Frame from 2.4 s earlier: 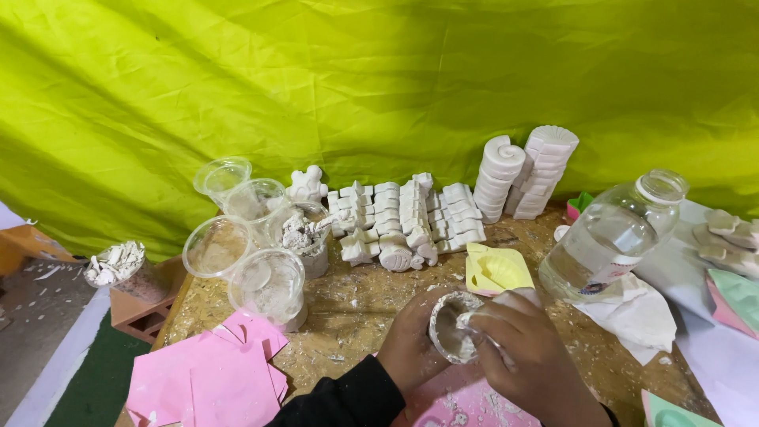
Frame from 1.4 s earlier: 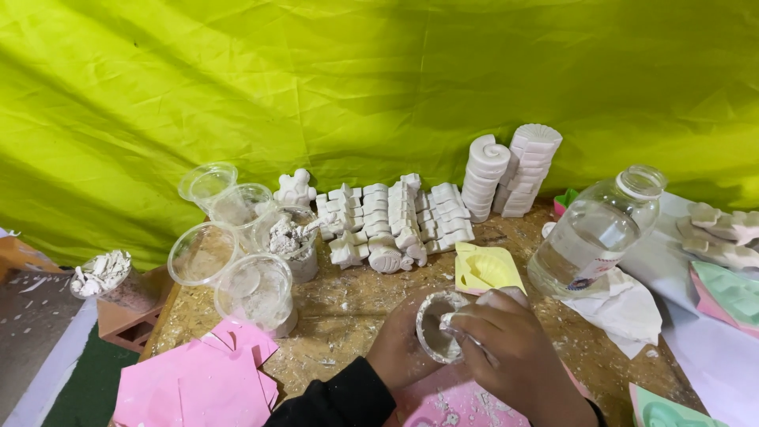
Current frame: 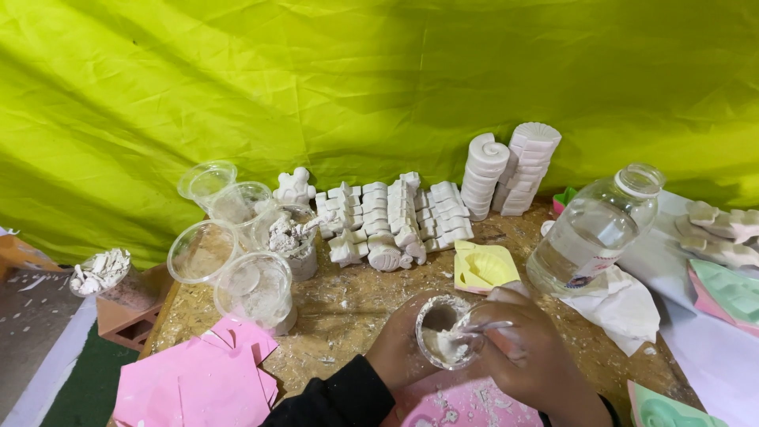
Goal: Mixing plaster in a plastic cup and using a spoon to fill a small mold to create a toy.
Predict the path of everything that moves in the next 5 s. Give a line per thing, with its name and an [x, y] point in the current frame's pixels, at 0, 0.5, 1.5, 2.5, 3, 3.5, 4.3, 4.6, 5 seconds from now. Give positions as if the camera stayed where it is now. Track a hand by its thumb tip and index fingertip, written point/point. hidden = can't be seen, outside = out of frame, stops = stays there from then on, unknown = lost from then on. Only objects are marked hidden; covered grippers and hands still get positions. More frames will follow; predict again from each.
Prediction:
small plaster-coated plastic cup: [446, 332] [442, 329] [409, 289] [450, 338] [454, 354] [460, 357] stops
plaster-coated spoon: [472, 331] [470, 339] [443, 288] [483, 360] [490, 367] [498, 372] [499, 367] [500, 374] [493, 366]
yellow silicone mold with shell-shaped cavity: [485, 266] [485, 266] [479, 266] [461, 390] stops
left hand: [462, 353]/[456, 310] [464, 352]/[456, 320] [443, 316]/[394, 252] [441, 366]/[455, 300] [422, 324]/[462, 318] [450, 339]/[467, 328] [439, 331]/[460, 323] [447, 341]/[467, 330] [440, 333]/[465, 329]
right hand: [471, 328]/[466, 331] [464, 337]/[461, 329] [492, 310]/[485, 296] [503, 400]/[506, 358] [522, 392]/[509, 382] [507, 386]/[505, 375] [530, 390]/[521, 376] [518, 395]/[504, 375] [525, 398]/[508, 379]

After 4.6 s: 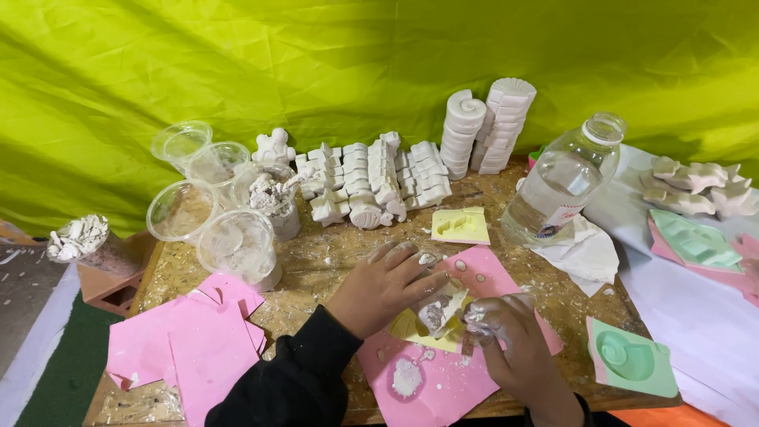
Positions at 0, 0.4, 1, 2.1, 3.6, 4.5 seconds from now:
small plaster-coated plastic cup: [435, 305] [434, 302] [433, 301] [433, 301] [424, 287] [412, 274]
plaster-coated spoon: [472, 316] [466, 310] [481, 314] [477, 321] [486, 321] [498, 317]
left hand: [422, 287]/[441, 275] [416, 281]/[439, 275] [411, 281]/[440, 275] [415, 282]/[440, 274] [405, 268]/[425, 259] [416, 293]/[412, 240]
right hand: [487, 332]/[475, 316] [494, 335]/[479, 320] [522, 341]/[509, 325] [520, 349]/[507, 331] [540, 341]/[519, 332] [547, 338]/[533, 332]

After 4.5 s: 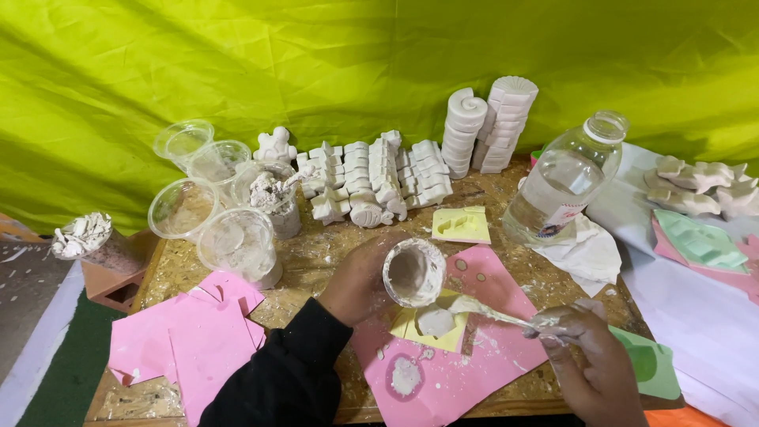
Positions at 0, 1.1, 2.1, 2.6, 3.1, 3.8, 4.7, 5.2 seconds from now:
small plaster-coated plastic cup: [413, 273] [448, 325] [449, 329] [447, 332] [439, 320] [436, 310] [438, 305] [436, 302]
plaster-coated spoon: [498, 317] [464, 347] [462, 349] [467, 347] [464, 337] [476, 326] [475, 317] [478, 324]
left hand: [416, 292]/[413, 239] [444, 340]/[453, 292] [441, 323]/[451, 294] [440, 312]/[461, 296] [423, 286]/[459, 285] [404, 274]/[447, 268] [412, 271]/[453, 268] [407, 268]/[452, 266]
right hand: [548, 338]/[533, 332] [476, 364]/[483, 371] [473, 359]/[477, 368] [478, 359]/[483, 360] [471, 342]/[476, 350] [500, 341]/[505, 348] [496, 336]/[494, 340] [505, 339]/[507, 347]

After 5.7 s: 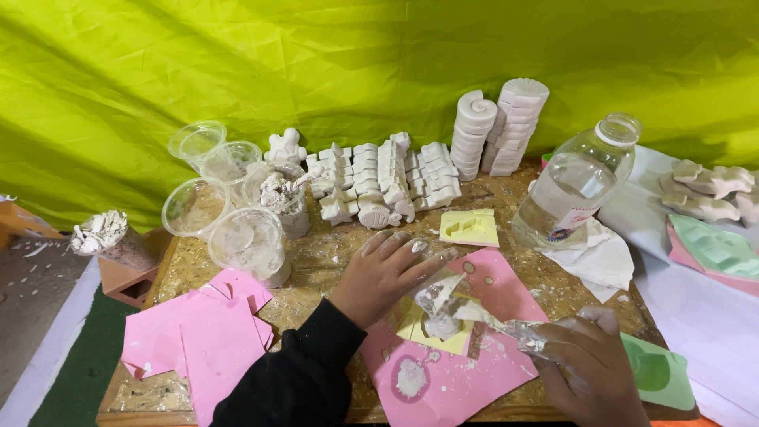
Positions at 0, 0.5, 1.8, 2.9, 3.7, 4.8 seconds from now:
small plaster-coated plastic cup: [435, 291] [409, 254] [464, 327] [439, 283] [397, 245] [396, 242]
plaster-coated spoon: [496, 324] [478, 326] [497, 339] [505, 327] [484, 319] [505, 305]
left hand: [410, 263]/[443, 257] [416, 265]/[408, 216] [463, 317]/[457, 281] [430, 284]/[427, 250] [421, 275]/[400, 214] [444, 360]/[467, 311]
right hand: [538, 347]/[536, 350] [508, 345]/[509, 340] [495, 348]/[497, 336] [532, 346]/[557, 360] [518, 335]/[510, 325] [537, 311]/[553, 304]

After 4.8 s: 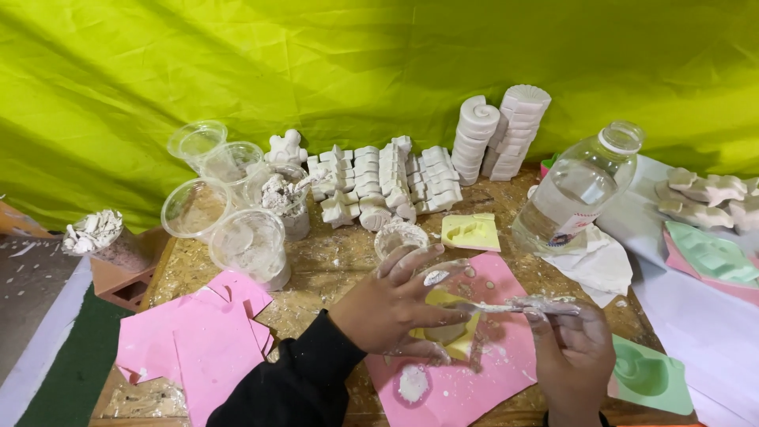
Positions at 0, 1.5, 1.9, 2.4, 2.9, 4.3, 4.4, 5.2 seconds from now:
plaster-coated spoon: [504, 308] [516, 307] [511, 309] [491, 318] [507, 311] [403, 247] stops
left hand: [444, 363]/[468, 314] [445, 368]/[445, 320] [437, 332]/[453, 313] [425, 296]/[425, 265] [411, 279]/[414, 243] [403, 318]/[404, 306] [405, 329]/[408, 314] [416, 332]/[419, 302]
right hand: [535, 314]/[552, 307] [543, 314]/[571, 309] [532, 316]/[555, 308] [518, 333]/[537, 315] [533, 327]/[559, 319] [451, 290]/[466, 263] [472, 289]/[485, 261] [484, 306]/[493, 286]

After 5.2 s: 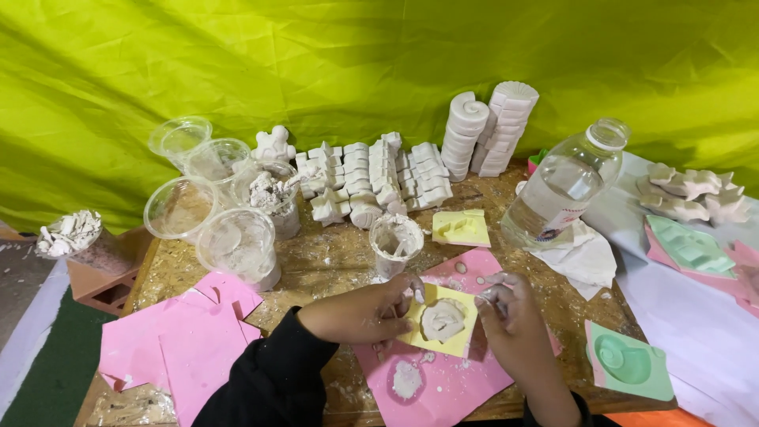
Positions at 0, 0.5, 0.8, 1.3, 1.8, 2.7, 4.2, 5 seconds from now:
left hand: [413, 330]/[415, 300] [412, 329]/[422, 303] [410, 330]/[427, 317] [404, 325]/[417, 318] [406, 321]/[411, 317] [405, 326]/[407, 327] [409, 320]/[415, 319] [415, 320]/[418, 320]
right hand: [478, 302]/[486, 283] [477, 309]/[482, 296] [478, 310]/[487, 296] [473, 311]/[482, 298] [474, 312]/[482, 301] [478, 312]/[491, 293] [481, 306]/[495, 295] [484, 305]/[498, 295]

